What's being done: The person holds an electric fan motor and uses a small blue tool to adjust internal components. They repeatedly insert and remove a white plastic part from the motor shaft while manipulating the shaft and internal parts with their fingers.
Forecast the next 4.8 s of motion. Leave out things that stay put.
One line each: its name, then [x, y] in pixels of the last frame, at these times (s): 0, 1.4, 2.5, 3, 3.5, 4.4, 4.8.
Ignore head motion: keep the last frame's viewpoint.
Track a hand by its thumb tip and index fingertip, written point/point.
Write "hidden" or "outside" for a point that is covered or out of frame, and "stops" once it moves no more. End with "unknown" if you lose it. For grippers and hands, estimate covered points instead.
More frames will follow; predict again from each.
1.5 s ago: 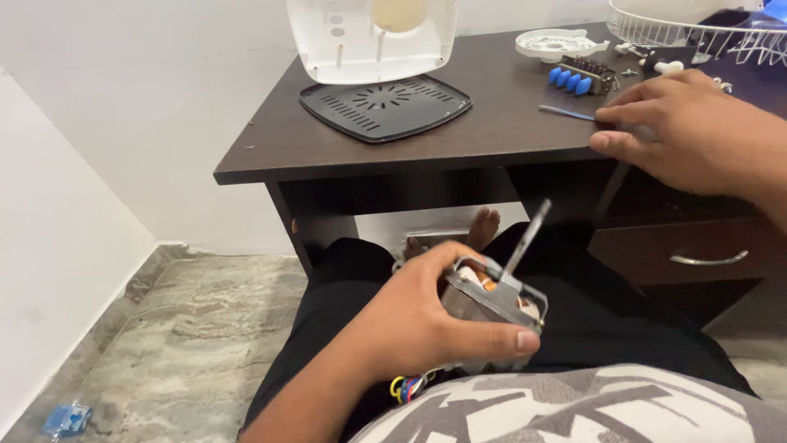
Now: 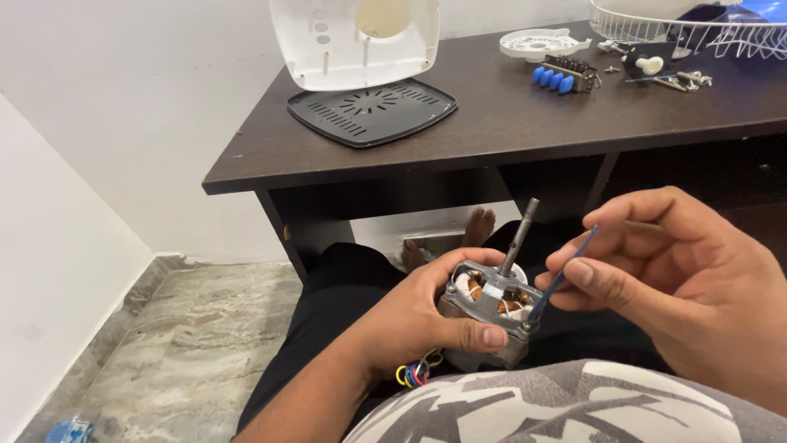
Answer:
metal fan motor with shaft: [489, 314] [512, 317] [514, 318] [515, 320] [521, 326] [527, 319] [542, 304]
small blue tweezers-like tool: [562, 273] hidden [594, 325] [596, 327] [585, 348] [611, 334] [635, 309]
left hand: [512, 347]/[503, 266] [548, 363]/[517, 285] [550, 364]/[516, 285] [553, 364]/[520, 286] [551, 375]/[525, 287] [550, 373]/[531, 282] [569, 373]/[553, 266]
right hand: [591, 266]/[590, 234] [584, 333]/[576, 318] [615, 321]/[609, 316] [621, 326]/[603, 322] [602, 328]/[601, 339] [604, 342]/[614, 348] [599, 319]/[609, 302]

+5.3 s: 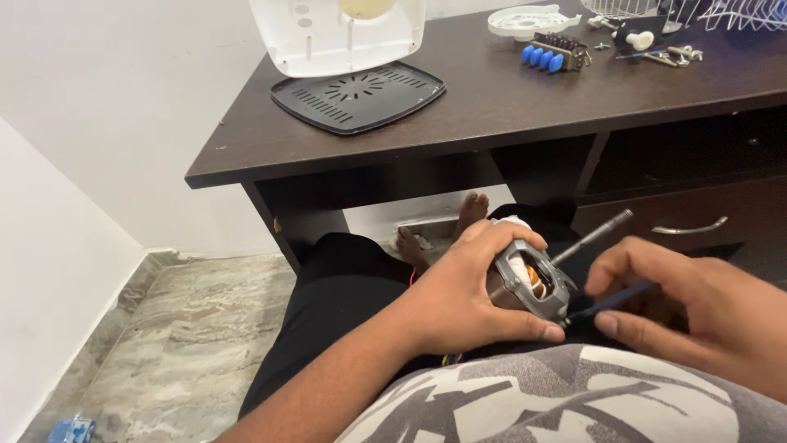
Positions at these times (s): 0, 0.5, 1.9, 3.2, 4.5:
small blue tweezers-like tool: [611, 300] [579, 322] [622, 308] [616, 303] [588, 295]
left hand: [556, 345]/[541, 245] [559, 350]/[541, 250] [557, 351]/[542, 253] [553, 342]/[532, 250] [546, 328]/[524, 250]
right hand: [605, 326]/[606, 302] [610, 326]/[598, 317] [603, 325]/[615, 318] [604, 319]/[601, 304] [613, 289]/[598, 280]

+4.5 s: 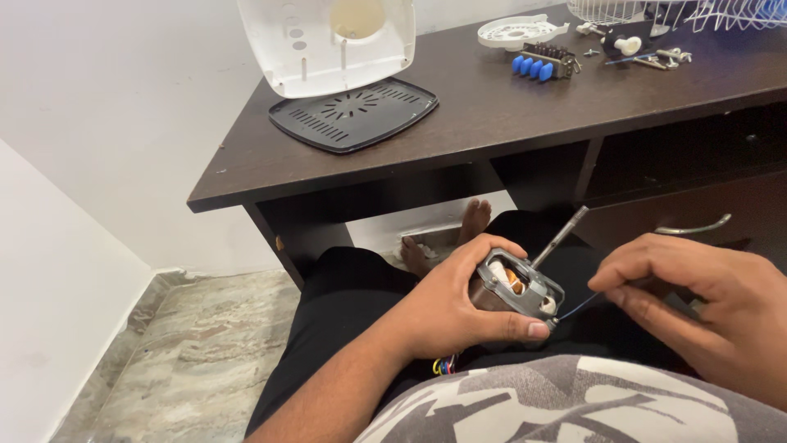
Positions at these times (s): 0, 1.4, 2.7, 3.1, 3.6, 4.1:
small blue tweezers-like tool: [588, 302] [599, 305] [601, 301] [597, 306] [573, 322] [583, 329]
left hand: [545, 338]/[521, 260] [547, 343]/[524, 262] [549, 345]/[525, 261] [547, 345]/[523, 261] [548, 349]/[528, 264] [550, 355]/[535, 265]
right hand: [612, 295]/[597, 286] [604, 289]/[603, 281] [590, 306]/[586, 304] [596, 324]/[605, 323] [597, 328]/[585, 323] [610, 345]/[590, 332]

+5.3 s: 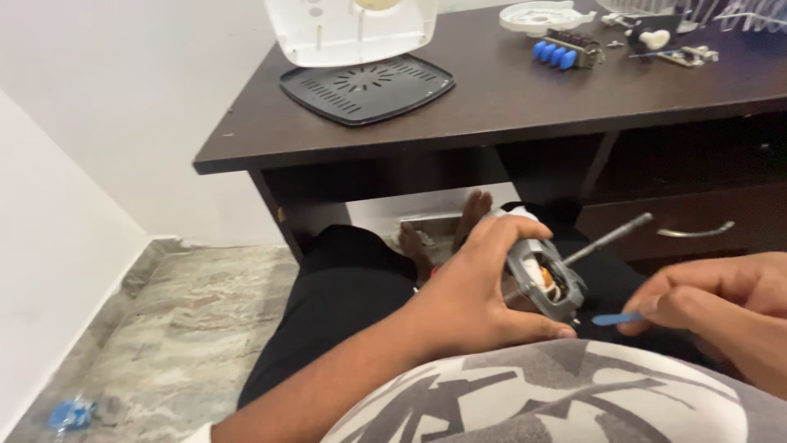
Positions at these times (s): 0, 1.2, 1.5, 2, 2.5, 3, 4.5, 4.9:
metal fan motor with shaft: [541, 278] [565, 294] [584, 301] [602, 303] [602, 302] [604, 300] [591, 298] [594, 299]
small blue tweezers-like tool: [621, 319] [595, 303] [633, 320] [640, 343] [620, 326] [626, 330] hidden hidden
left hand: [570, 344]/[546, 231] [573, 357]/[554, 244] [608, 345]/[585, 253] [586, 348]/[608, 258] [596, 357]/[609, 251] [595, 350]/[609, 252] [589, 351]/[587, 251] [586, 350]/[592, 251]
right hand: [642, 303]/[641, 324] [629, 316]/[602, 298] [644, 325]/[627, 326] [670, 350]/[659, 360] [637, 342]/[628, 336] [642, 342]/[636, 338] [637, 350]/[618, 314] [610, 315]/[633, 320]

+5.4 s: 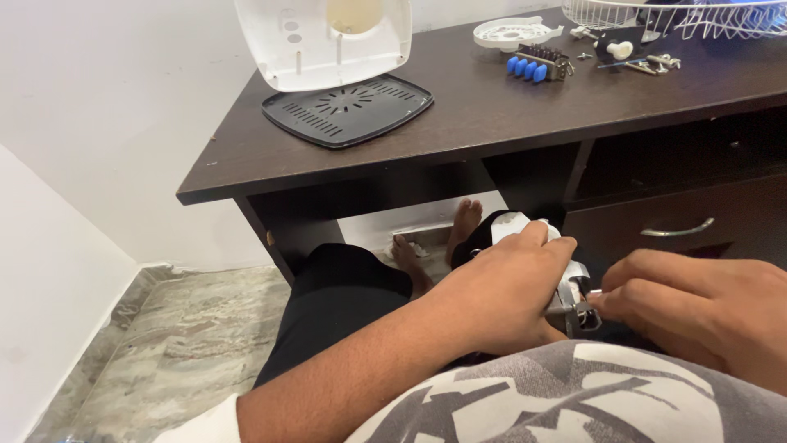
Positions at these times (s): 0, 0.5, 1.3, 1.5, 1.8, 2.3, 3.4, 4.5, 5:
metal fan motor with shaft: [571, 295] [566, 293] [564, 288] [567, 287] [567, 293] [580, 298] [469, 243] [463, 266] [473, 265]
small blue tweezers-like tool: hidden hidden hidden hidden hidden hidden [607, 235] [532, 285] [544, 286]
left hand: [569, 351]/[562, 248] [573, 358]/[565, 240] [572, 352]/[563, 243] [571, 354]/[566, 244] [563, 351]/[558, 265] [560, 306]/[572, 268] [429, 206]/[472, 215] [431, 211]/[468, 219] [443, 209]/[488, 229]
right hand: [625, 342]/[598, 304] [625, 340]/[593, 296] [615, 318]/[588, 296] [596, 314]/[597, 307] [597, 318]/[598, 320] [605, 322]/[594, 330] [578, 245]/[569, 247] [473, 303]/[469, 236] [482, 305]/[483, 236]

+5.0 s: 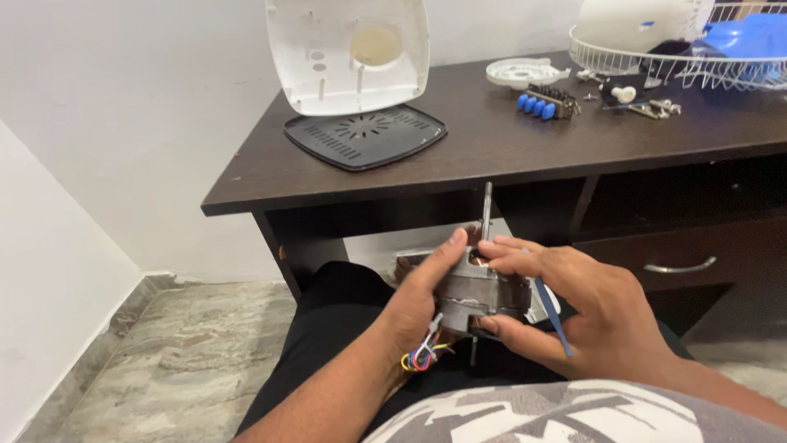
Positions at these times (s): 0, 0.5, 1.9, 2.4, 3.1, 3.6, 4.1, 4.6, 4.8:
metal fan motor with shaft: [482, 289] [481, 306] [505, 321] [502, 329] [498, 326] [517, 311] [514, 192] [497, 228] [495, 271]
small blue tweezers-like tool: [552, 314] [557, 321] [498, 143] [498, 143] [498, 143] [498, 143] [498, 143] [498, 143] hidden
left hand: [455, 234]/[496, 255] [468, 245]/[495, 285] [525, 292]/[500, 273] [487, 298]/[434, 240] [443, 336]/[409, 262] [553, 348]/[482, 289] [419, 190]/[505, 246] [438, 167]/[556, 199] [447, 192]/[546, 237]
right hand: [491, 329]/[494, 262] [493, 332]/[487, 272] [548, 172]/[555, 151] [511, 257]/[486, 269] [504, 267]/[493, 280] [527, 253]/[504, 267] [523, 93]/[509, 135] [492, 139]/[484, 174] [472, 193]/[464, 215]

